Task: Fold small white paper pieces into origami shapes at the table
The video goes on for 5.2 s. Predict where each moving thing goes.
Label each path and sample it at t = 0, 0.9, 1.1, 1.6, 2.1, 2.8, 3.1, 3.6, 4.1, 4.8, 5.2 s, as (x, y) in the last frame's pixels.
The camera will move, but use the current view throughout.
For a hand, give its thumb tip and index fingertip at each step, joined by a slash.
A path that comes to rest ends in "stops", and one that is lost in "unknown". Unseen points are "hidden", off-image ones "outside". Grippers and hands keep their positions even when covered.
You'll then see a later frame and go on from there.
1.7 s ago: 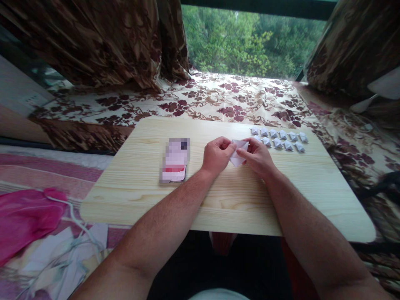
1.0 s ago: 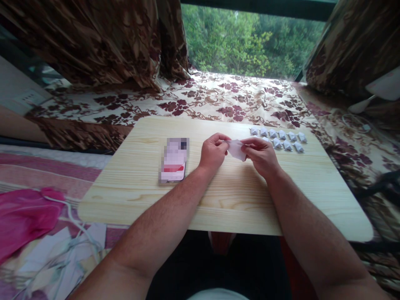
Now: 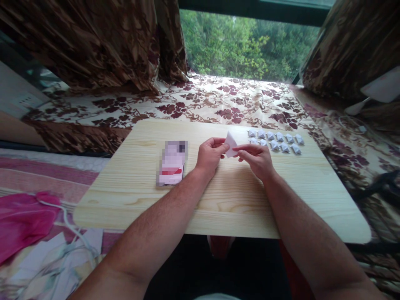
small white folded paper: (231, 146) (235, 151) (235, 151) (236, 153) (235, 155) (236, 155) (236, 155) (237, 156) (238, 156) (239, 157) (240, 149)
left hand: (231, 144)/(227, 142) (236, 147)/(235, 143) (236, 147)/(234, 144) (237, 149)/(236, 145) (237, 150)/(236, 145) (237, 151)/(237, 147) (238, 152)/(237, 147) (237, 152)/(238, 148) (238, 153)/(238, 149) (240, 153)/(239, 149) (240, 154)/(237, 142)
right hand: (238, 151)/(234, 149) (238, 147)/(236, 154) (238, 147)/(237, 155) (239, 146)/(240, 154) (242, 144)/(241, 150) (245, 143)/(243, 149) (245, 143)/(244, 148) (246, 143)/(246, 148) (246, 142)/(246, 147) (248, 143)/(250, 149) (252, 138)/(251, 143)

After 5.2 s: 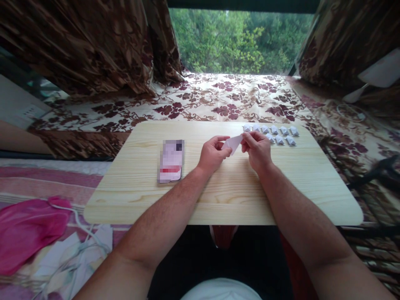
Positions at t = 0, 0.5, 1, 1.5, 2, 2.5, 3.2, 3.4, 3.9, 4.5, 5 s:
small white folded paper: (233, 144) (230, 143) (228, 143) (230, 147) (234, 154) (232, 151) (231, 149) (229, 147) (230, 147) (230, 151) (228, 150)
left hand: (234, 149)/(230, 138) (232, 148)/(227, 138) (228, 144)/(225, 135) (226, 141)/(226, 135) (232, 144)/(232, 139) (229, 140)/(229, 140) (233, 145)/(229, 135) (229, 146)/(228, 136) stops
right hand: (244, 133)/(244, 138) (238, 136)/(242, 143) (233, 142)/(237, 141) (232, 144)/(233, 139) (231, 145)/(234, 142) (230, 145)/(232, 143) (229, 143)/(232, 141) (231, 140)/(234, 140) (233, 142)/(234, 141) (240, 143)/(237, 141) (234, 143)/(233, 138)

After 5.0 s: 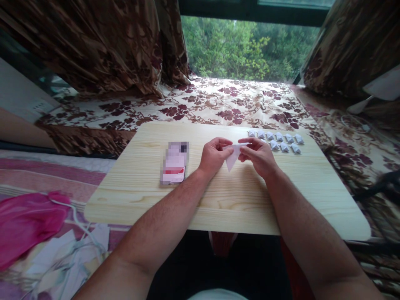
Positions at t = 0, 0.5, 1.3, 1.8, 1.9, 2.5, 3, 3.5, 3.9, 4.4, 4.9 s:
left hand: (235, 149)/(232, 145) (237, 151)/(233, 147) (238, 152)/(233, 147) (239, 153)/(234, 147) (240, 153)/(233, 148) (240, 153)/(234, 148) (236, 153)/(233, 148) (236, 153)/(233, 150) (238, 152)/(233, 151) (236, 150)/(232, 155) (236, 150)/(232, 155)
right hand: (240, 148)/(239, 143) (238, 149)/(237, 145) (237, 150)/(237, 146) (237, 151)/(239, 152) stops

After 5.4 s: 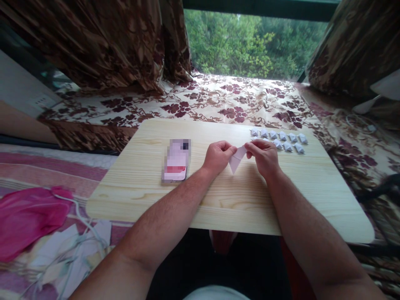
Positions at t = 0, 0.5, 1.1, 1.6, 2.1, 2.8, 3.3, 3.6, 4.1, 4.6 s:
small white folded paper: (237, 157) (238, 155) (236, 152) (237, 143) (238, 143) (238, 141) (240, 141) (238, 142) stops
left hand: (238, 148)/(234, 153) (237, 144)/(231, 153) (234, 142)/(230, 150) (233, 139)/(229, 144) (238, 143)/(234, 146) (238, 144)/(237, 148) (239, 147)/(237, 149) (238, 147)/(239, 149) (239, 147)/(238, 151) (237, 147)/(235, 150)
right hand: (246, 143)/(245, 149) (249, 140)/(248, 147) (246, 141)/(245, 149) (243, 144)/(246, 142) (242, 146)/(245, 144) (241, 147)/(246, 137) (242, 147)/(244, 139) (241, 147)/(242, 142) stops

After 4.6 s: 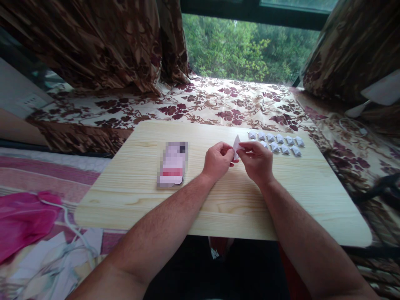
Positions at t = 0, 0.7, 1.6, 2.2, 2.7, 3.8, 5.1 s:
right hand: (239, 151)/(239, 145) (239, 151)/(237, 151) (239, 151)/(237, 151) (238, 152)/(236, 151) (237, 152)/(235, 153) (239, 152)/(237, 151) (241, 154)/(238, 152)

